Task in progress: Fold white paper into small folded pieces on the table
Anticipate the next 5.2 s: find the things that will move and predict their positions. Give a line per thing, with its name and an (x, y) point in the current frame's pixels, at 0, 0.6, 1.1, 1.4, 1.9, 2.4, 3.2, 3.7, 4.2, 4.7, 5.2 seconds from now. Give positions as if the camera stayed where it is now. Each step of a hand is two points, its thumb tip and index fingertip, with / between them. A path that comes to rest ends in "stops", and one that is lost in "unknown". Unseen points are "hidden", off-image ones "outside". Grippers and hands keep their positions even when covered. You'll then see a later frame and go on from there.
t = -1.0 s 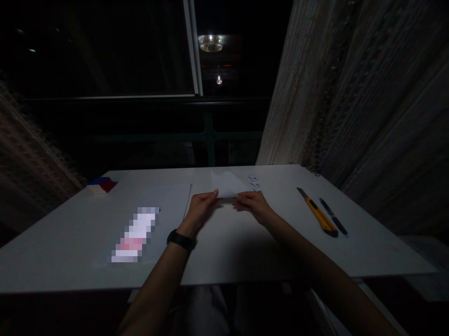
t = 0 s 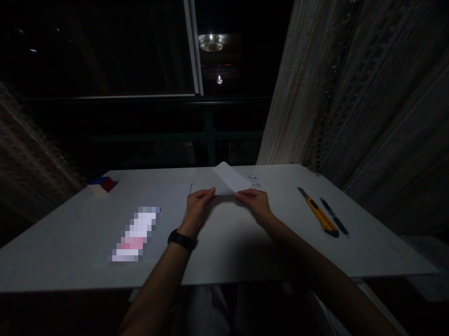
folded white paper sheet: (229, 180) (226, 190) (219, 187) (223, 194) (233, 210) (235, 216) (233, 206) (234, 207) (235, 215) (238, 216) (234, 212)
left hand: (213, 189)/(215, 193) (217, 195)/(212, 186) (221, 194)/(220, 195) (213, 191)/(213, 188) (219, 197)/(228, 202) (231, 211)/(228, 208) (224, 196)/(222, 190) (224, 200)/(225, 194) (226, 205)/(227, 198) (227, 209)/(232, 202) (227, 201)/(226, 198)
right hand: (238, 195)/(238, 194) (238, 196)/(239, 189) (234, 198)/(238, 184) (236, 199)/(235, 195) (249, 213)/(243, 213) (238, 195)/(237, 180) (243, 199)/(243, 201) (247, 200)/(243, 194) (251, 202)/(248, 199) (249, 201)/(249, 200) (245, 193)/(240, 191)

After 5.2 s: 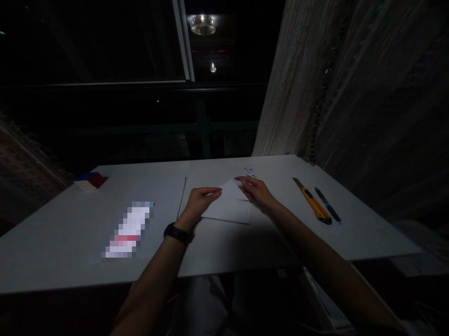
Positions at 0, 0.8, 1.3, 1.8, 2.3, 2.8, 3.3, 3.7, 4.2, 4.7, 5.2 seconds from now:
folded white paper sheet: (230, 204) (224, 208) (225, 209) (224, 209) (223, 210) (222, 213) (221, 213) (221, 213) (221, 212) (221, 213) (223, 211)
right hand: (240, 185)/(236, 183) (234, 203)/(238, 202) (236, 189)/(234, 196) (234, 199)/(237, 199) (234, 202)/(238, 201) (234, 205)/(237, 205) (229, 206)/(230, 201) (229, 205)/(230, 202) (229, 206)/(230, 202) (228, 202)/(230, 203) (233, 196)/(237, 199)

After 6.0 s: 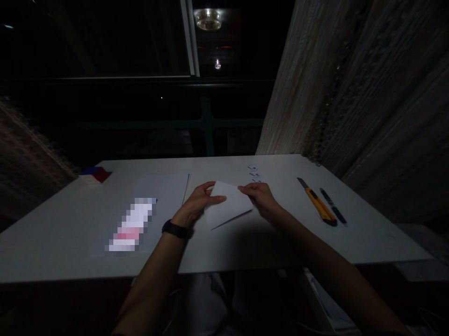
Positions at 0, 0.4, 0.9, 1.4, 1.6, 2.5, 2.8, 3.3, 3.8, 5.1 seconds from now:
folded white paper sheet: (229, 203) (225, 198) (223, 197) (223, 199) (223, 199) (223, 200) (224, 199) (223, 201) (223, 206) (224, 215)
left hand: (225, 198)/(221, 185) (220, 191)/(216, 187) (220, 192)/(215, 188) (221, 191)/(218, 190) (221, 192)/(217, 189) (222, 193)/(218, 190) (221, 193)/(218, 190) (222, 194)/(219, 191) (223, 193)/(222, 193) (226, 202)/(227, 201)
right hand: (239, 189)/(242, 193) (238, 188)/(241, 193) (237, 193)/(239, 197) (236, 195)/(239, 199) (237, 197)/(239, 200) (239, 201)/(241, 200) (240, 197)/(240, 201) (238, 194)/(240, 200) (236, 198)/(241, 204) (236, 207)/(243, 213)

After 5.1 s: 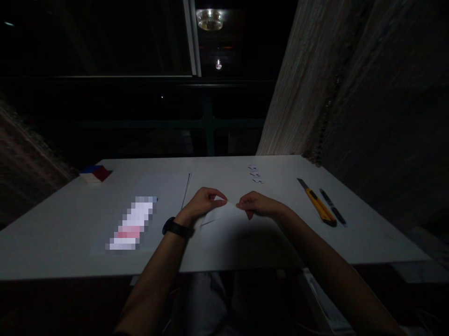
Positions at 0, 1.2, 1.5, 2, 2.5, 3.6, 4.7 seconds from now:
folded white paper sheet: (224, 215) (228, 203) (227, 204) (227, 205) (228, 205) (228, 207) (228, 201)
left hand: (227, 202)/(227, 201) (223, 188)/(220, 185) (224, 189)/(221, 186) (224, 190)/(221, 186) (225, 190)/(221, 186) (221, 188)/(218, 187) (226, 198)/(220, 183)
right hand: (237, 207)/(244, 213) (235, 192)/(238, 192) (234, 190)/(237, 193) (234, 190)/(238, 194) (235, 190)/(238, 195) (237, 191)/(241, 197) (240, 186)/(243, 194)

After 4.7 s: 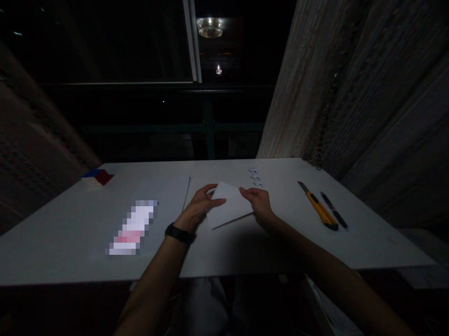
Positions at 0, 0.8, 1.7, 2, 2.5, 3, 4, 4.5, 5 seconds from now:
left hand: (227, 201)/(220, 187) (228, 205)/(226, 194) (225, 200)/(223, 192) (224, 199)/(224, 194) (224, 199)/(222, 195) (223, 198)/(218, 199) (225, 197)/(225, 195) (222, 194)/(226, 192) (219, 189)/(221, 195)
right hand: (241, 189)/(243, 198) (233, 196)/(238, 203) (239, 191)/(242, 198) (241, 190)/(244, 197) (241, 190)/(245, 196) (244, 188)/(248, 193) (239, 193)/(243, 199) (242, 190)/(245, 197) (239, 193)/(243, 199)

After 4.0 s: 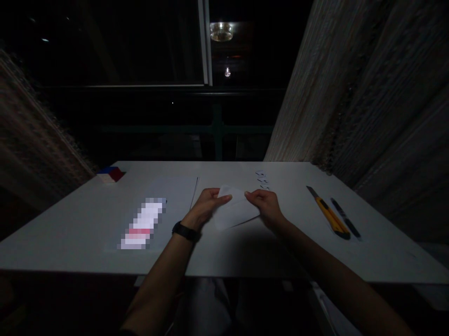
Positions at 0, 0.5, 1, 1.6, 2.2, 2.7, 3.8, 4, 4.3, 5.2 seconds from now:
folded white paper sheet: (235, 207) (237, 206) (233, 208) (231, 211) (231, 210) (240, 201) (236, 202) (234, 203) (233, 203) (237, 219)
left hand: (232, 198)/(232, 196) (229, 195)/(233, 193) (227, 190)/(228, 196) (226, 189)/(226, 194) (224, 187)/(225, 195) (230, 193)/(229, 200) (225, 191)/(222, 192) (227, 192)/(223, 192) (225, 190)/(223, 189) (237, 205)/(236, 205)
right hand: (247, 194)/(250, 201) (250, 192)/(252, 199) (247, 195)/(250, 201) (243, 198)/(247, 204) (246, 197)/(249, 202) (253, 190)/(257, 196) (249, 198)/(253, 203) (247, 198)/(251, 205) (247, 201)/(248, 205) (249, 209)/(248, 210)

